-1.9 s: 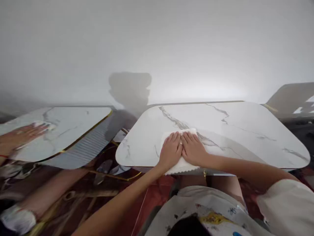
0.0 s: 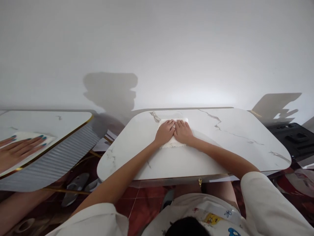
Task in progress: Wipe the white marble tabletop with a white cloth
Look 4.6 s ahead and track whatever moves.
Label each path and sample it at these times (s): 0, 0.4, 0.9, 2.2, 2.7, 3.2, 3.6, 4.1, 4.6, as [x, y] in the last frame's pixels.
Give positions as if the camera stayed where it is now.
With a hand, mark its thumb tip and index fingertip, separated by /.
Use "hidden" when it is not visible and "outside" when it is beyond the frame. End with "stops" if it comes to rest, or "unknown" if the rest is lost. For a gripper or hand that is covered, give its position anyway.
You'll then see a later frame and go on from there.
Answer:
white cloth with scalloped edge: [174, 133] [177, 158] [192, 133] [145, 121] [121, 157] [147, 150] [157, 125] [158, 117] [151, 129]
left hand: [173, 127]/[176, 122] [176, 151]/[177, 140] [193, 127]/[195, 123] [144, 115]/[148, 112] [120, 151]/[126, 143] [147, 142]/[148, 135] [156, 119]/[159, 114] [156, 111]/[160, 109] [150, 123]/[154, 119]
right hand: [175, 130]/[176, 122] [178, 155]/[177, 142] [194, 130]/[193, 122] [145, 117]/[148, 112] [121, 152]/[122, 141] [148, 145]/[147, 136] [157, 121]/[158, 115] [157, 113]/[159, 109] [151, 125]/[153, 119]

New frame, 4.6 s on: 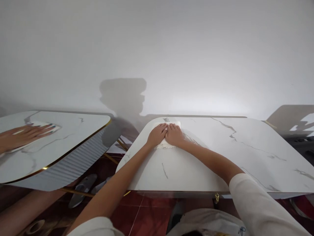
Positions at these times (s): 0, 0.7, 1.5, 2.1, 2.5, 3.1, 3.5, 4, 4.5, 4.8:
white cloth with scalloped edge: [166, 135] [180, 164] [181, 125] [177, 126] [173, 144] [190, 158] [191, 132] [190, 123] [189, 136] [194, 159]
left hand: [166, 129]/[169, 126] [179, 156]/[181, 146] [180, 119]/[183, 116] [176, 122]/[179, 118] [172, 139]/[175, 132] [190, 151]/[191, 142] [190, 126]/[193, 123] [190, 118]/[192, 116] [189, 131]/[192, 126] [192, 153]/[194, 143]
right hand: [166, 132]/[168, 125] [181, 160]/[180, 148] [182, 119]/[182, 116] [178, 122]/[179, 118] [175, 139]/[174, 132] [194, 152]/[190, 143] [194, 127]/[191, 123] [192, 118]/[191, 115] [191, 132]/[190, 126] [195, 153]/[193, 143]

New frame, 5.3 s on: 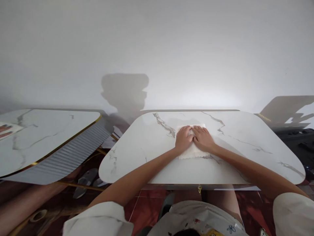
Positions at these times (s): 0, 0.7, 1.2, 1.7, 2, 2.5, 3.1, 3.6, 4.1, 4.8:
white cloth with scalloped edge: [192, 141] [190, 116] [189, 128] [201, 167] [214, 150] [199, 121] [211, 120] [207, 147] [227, 161] [209, 122]
left hand: [190, 134]/[193, 127] [189, 110]/[192, 109] [189, 123]/[192, 119] [198, 159]/[200, 144] [211, 143]/[212, 133] [199, 116]/[201, 116] [212, 114]/[214, 114] [208, 142]/[210, 133] [228, 154]/[229, 143] [208, 117]/[212, 113]
right hand: [195, 135]/[192, 128] [191, 112]/[190, 110] [191, 124]/[190, 118] [205, 161]/[201, 148] [215, 146]/[211, 136] [201, 118]/[199, 113] [213, 117]/[211, 112] [210, 145]/[209, 134] [230, 157]/[225, 144] [211, 119]/[209, 113]

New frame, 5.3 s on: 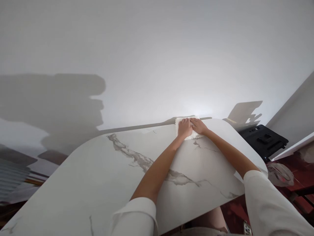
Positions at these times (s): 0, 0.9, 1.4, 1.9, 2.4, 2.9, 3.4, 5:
white cloth with scalloped edge: [187, 128] [204, 190] [207, 148] [197, 127] [210, 137] [222, 178] [224, 151] [241, 151]
left hand: [189, 124]/[191, 120] [202, 183]/[200, 163] [206, 142]/[206, 136] [197, 122]/[196, 119] [211, 132]/[210, 126] [220, 172]/[218, 156] [227, 145]/[226, 138] [247, 148]/[243, 141]
right hand: [191, 125]/[188, 120] [206, 184]/[199, 167] [211, 143]/[207, 135] [201, 123]/[199, 118] [214, 134]/[212, 128] [226, 173]/[219, 158] [229, 146]/[224, 138] [247, 149]/[241, 141]

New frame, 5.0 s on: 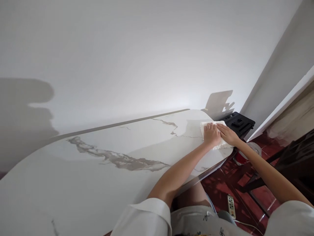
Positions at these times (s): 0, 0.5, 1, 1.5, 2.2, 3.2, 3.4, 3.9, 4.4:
white cloth with scalloped edge: [215, 135] [192, 157] [142, 181] outside [55, 154] outside outside [77, 172] [67, 151]
left hand: [218, 131]/[215, 126] [190, 152]/[193, 142] [136, 175]/[145, 159] outside/[14, 212] [50, 149]/[62, 139] outside outside [64, 166]/[76, 154] [57, 146]/[66, 138]

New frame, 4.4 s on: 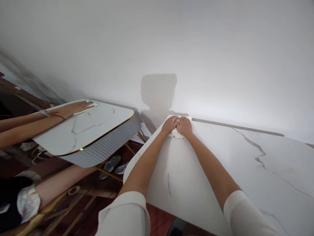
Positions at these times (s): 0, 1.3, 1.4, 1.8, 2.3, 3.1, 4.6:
white cloth with scalloped edge: [178, 127] [162, 167] [162, 177] [194, 159] [190, 129] [199, 143] [196, 136]
left hand: [176, 122]/[179, 119] [160, 161]/[166, 151] [162, 168]/[167, 156] [191, 152]/[195, 146] [188, 124]/[191, 121] [196, 135]/[201, 132] [194, 130]/[197, 127]
right hand: [179, 123]/[180, 119] [162, 165]/[165, 151] [164, 173]/[166, 157] [195, 155]/[194, 144] [191, 126]/[191, 120] [199, 139]/[201, 131] [198, 132]/[197, 126]

